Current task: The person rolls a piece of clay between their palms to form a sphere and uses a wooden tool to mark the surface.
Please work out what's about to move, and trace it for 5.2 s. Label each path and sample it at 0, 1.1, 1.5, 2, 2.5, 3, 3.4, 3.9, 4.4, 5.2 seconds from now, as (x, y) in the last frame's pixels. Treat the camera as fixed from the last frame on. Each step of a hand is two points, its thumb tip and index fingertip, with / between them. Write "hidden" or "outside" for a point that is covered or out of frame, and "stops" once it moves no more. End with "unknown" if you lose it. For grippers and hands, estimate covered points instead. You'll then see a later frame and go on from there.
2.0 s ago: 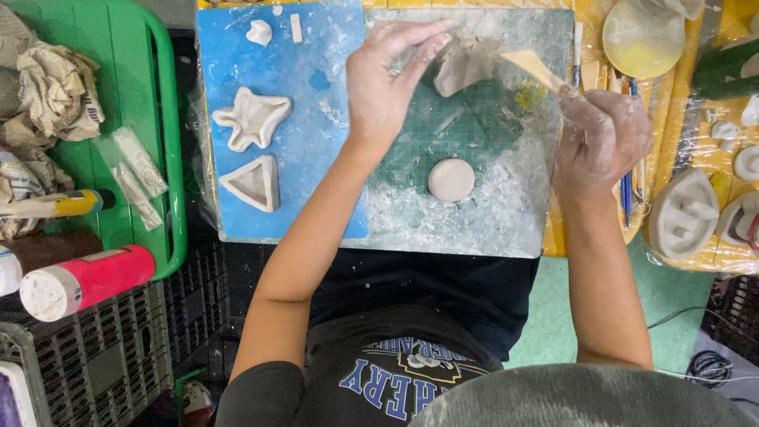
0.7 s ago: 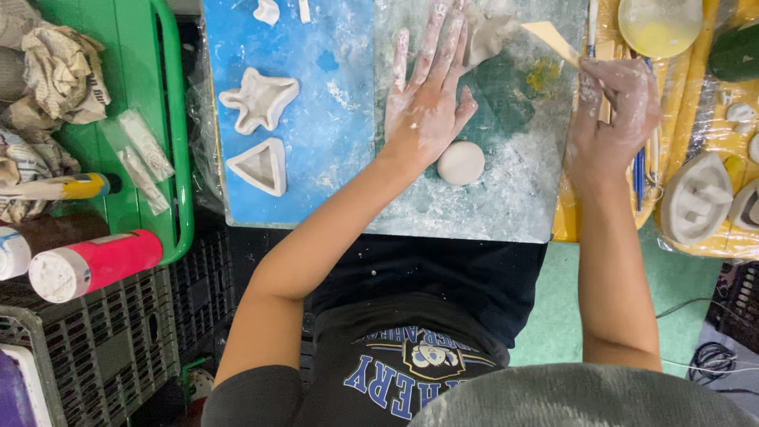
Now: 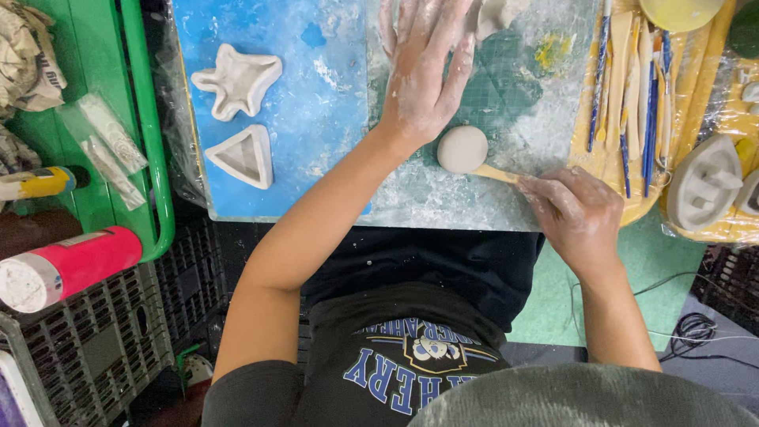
flat wooden modeling knife: (521, 181) (508, 209) (489, 183) (502, 199) (515, 175) (569, 127) stops
left hand: (465, 42)/outside (425, 193)/(473, 138) (425, 185)/(478, 138) (452, 173)/(469, 135) (443, 133)/(448, 120) (439, 166)/(428, 115) (439, 206)/(437, 148) (433, 211)/(451, 159) (448, 188)/(441, 129) (486, 166)/(484, 78)
right hand: (524, 192)/(531, 185) (513, 221)/(515, 211) (493, 195)/(489, 179) (509, 208)/(509, 201) (522, 186)/(530, 187) (514, 188)/(524, 157) (467, 180)/(472, 139) (473, 191)/(480, 152) (472, 187)/(490, 151) (546, 181)/(568, 148)

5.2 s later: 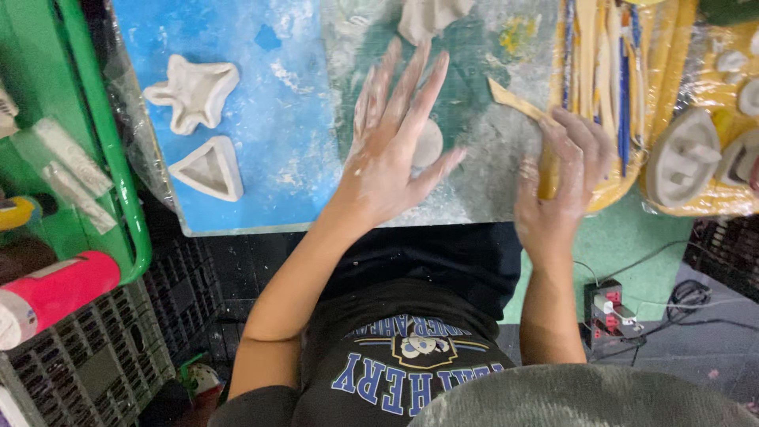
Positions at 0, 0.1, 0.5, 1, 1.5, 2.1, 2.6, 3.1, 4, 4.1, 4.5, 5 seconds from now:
left hand: (460, 152)/(447, 62) (488, 117)/(469, 30) (483, 103)/(474, 40) (491, 96)/(486, 20) (498, 96)/(494, 11) (466, 75)/outside (448, 53)/(464, 1) (439, 50)/outside (435, 46)/outside (437, 45)/outside (438, 46)/outside (476, 125)/(518, 100)
right hand: (524, 163)/(542, 127) (515, 154)/(535, 116) (355, 101)/(345, 68) (330, 67)/(333, 49) (465, 68)/(472, 43) (607, 79)/(619, 76) (613, 94)/(623, 94) (611, 120)/(633, 105) (609, 118)/(626, 100) (606, 120)/(624, 105) (613, 120)/(629, 120) (562, 146)/(576, 150)

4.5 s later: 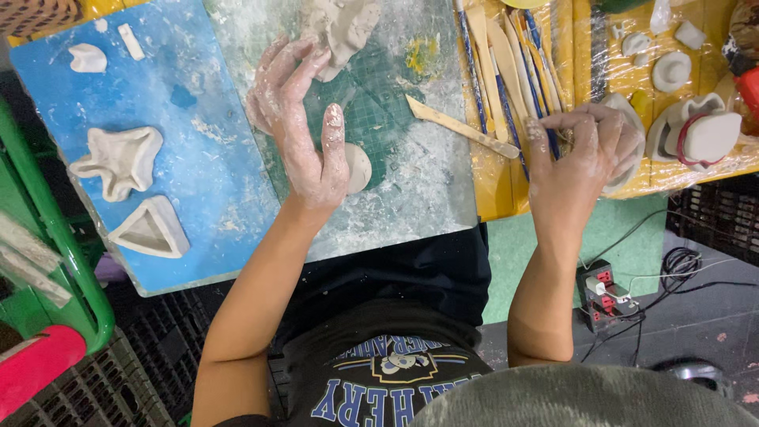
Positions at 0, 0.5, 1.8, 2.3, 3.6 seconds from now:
thin round wooden stick: hidden (461, 161) (358, 172) (351, 190) (351, 185)
left hand: (336, 107)/(322, 60) (396, 167)/(422, 145) (325, 193)/(314, 176) (334, 213)/(310, 185) (346, 233)/(316, 163)
right hand: (534, 134)/(548, 133) (483, 173)/(495, 176) (403, 165)/(415, 162) (379, 214)/(379, 170) (360, 226)/(371, 154)

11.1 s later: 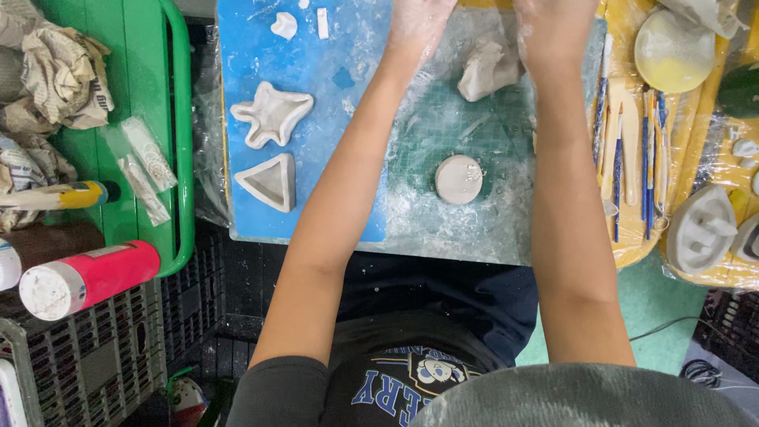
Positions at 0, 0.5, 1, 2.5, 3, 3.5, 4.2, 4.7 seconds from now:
irregular lump of gray clay: (490, 69) (490, 69) (560, 49) (349, 63) stops

